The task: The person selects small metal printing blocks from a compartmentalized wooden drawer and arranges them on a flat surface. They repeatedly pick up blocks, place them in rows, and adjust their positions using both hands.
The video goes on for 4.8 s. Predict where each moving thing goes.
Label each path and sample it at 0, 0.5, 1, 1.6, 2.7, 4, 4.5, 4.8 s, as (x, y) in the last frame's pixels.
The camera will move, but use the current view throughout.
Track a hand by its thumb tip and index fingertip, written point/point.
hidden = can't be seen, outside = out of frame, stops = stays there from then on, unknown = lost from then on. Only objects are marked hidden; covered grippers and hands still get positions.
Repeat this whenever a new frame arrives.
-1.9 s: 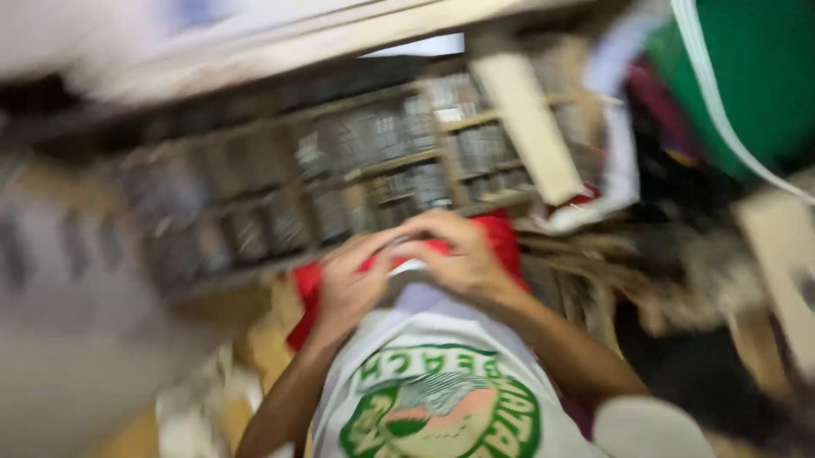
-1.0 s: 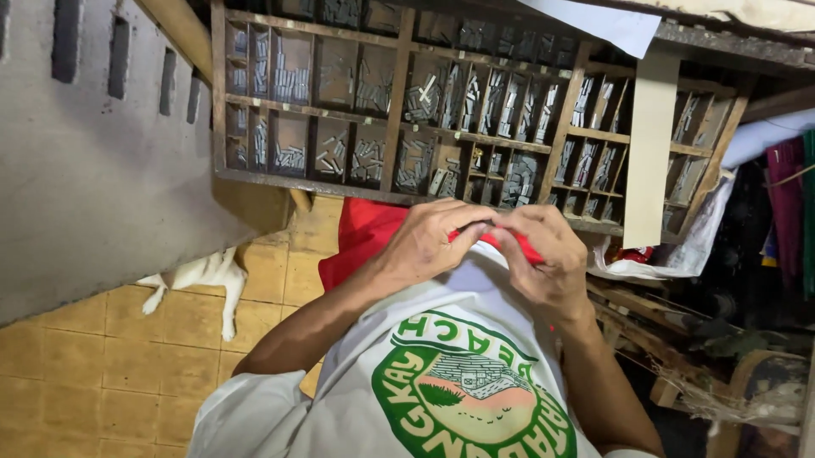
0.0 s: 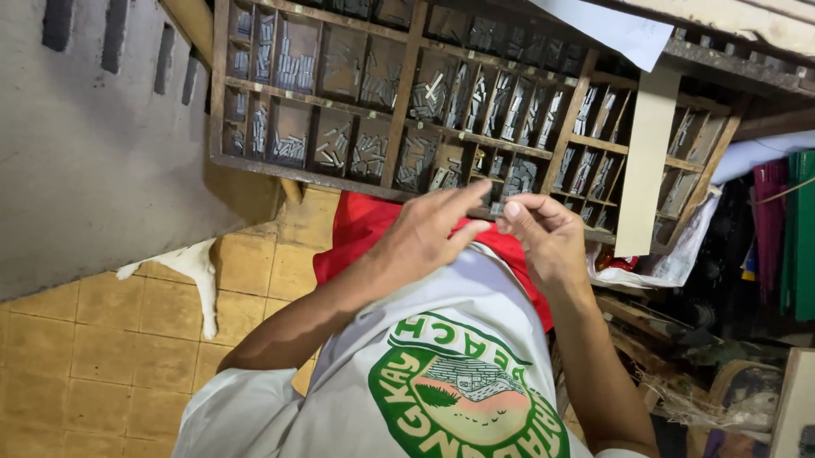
small stack of metal type pieces: (498, 209) (488, 201) (477, 222) (429, 213) (388, 203) (363, 200) (344, 188) (343, 188)
left hand: (481, 228)/(493, 189) (473, 204)/(490, 189) (474, 225)/(484, 208) (439, 220)/(444, 204) (397, 213)/(399, 195) (368, 206)/(369, 188) (353, 196)/(356, 180) (349, 197)/(349, 178)
right hand: (509, 206)/(507, 199) (506, 199)/(493, 198) (487, 227)/(492, 209) (477, 184)/(476, 177) (422, 179)/(421, 163) (303, 36)/(301, 29) (352, 150)/(349, 140) (359, 144)/(351, 139)

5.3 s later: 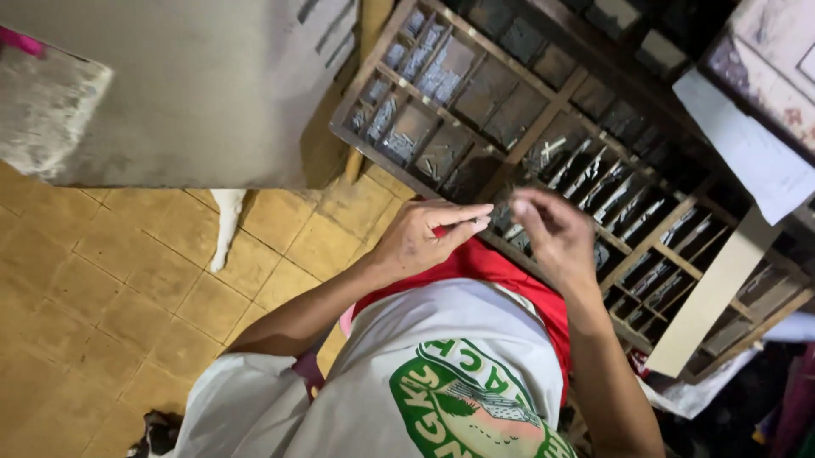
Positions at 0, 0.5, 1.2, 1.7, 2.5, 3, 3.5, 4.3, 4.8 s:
small stack of metal type pieces: (479, 218) (491, 237) hidden hidden hidden hidden hidden hidden hidden
left hand: (476, 227)/(492, 208) (493, 246)/(507, 230) (445, 221)/(450, 211) (443, 221)/(453, 201) (445, 216)/(454, 197) (449, 219)/(444, 194) (462, 234)/(460, 205) (464, 239)/(462, 209) (468, 242)/(466, 210)
right hand: (512, 207)/(512, 192) (489, 246)/(490, 235) (436, 78)/(431, 82) (530, 233)/(524, 227) outside outside outside outside outside

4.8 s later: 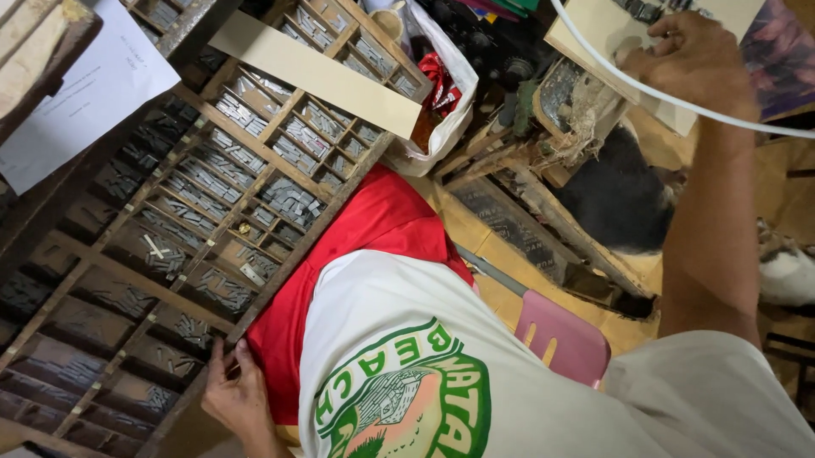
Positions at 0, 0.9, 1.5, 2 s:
small dark metal type block: hidden (632, 62) (657, 77) (645, 67)
right hand: (626, 57)/(651, 36) (638, 67)/(637, 55) (636, 75)/(651, 75) (654, 75)/(664, 54)

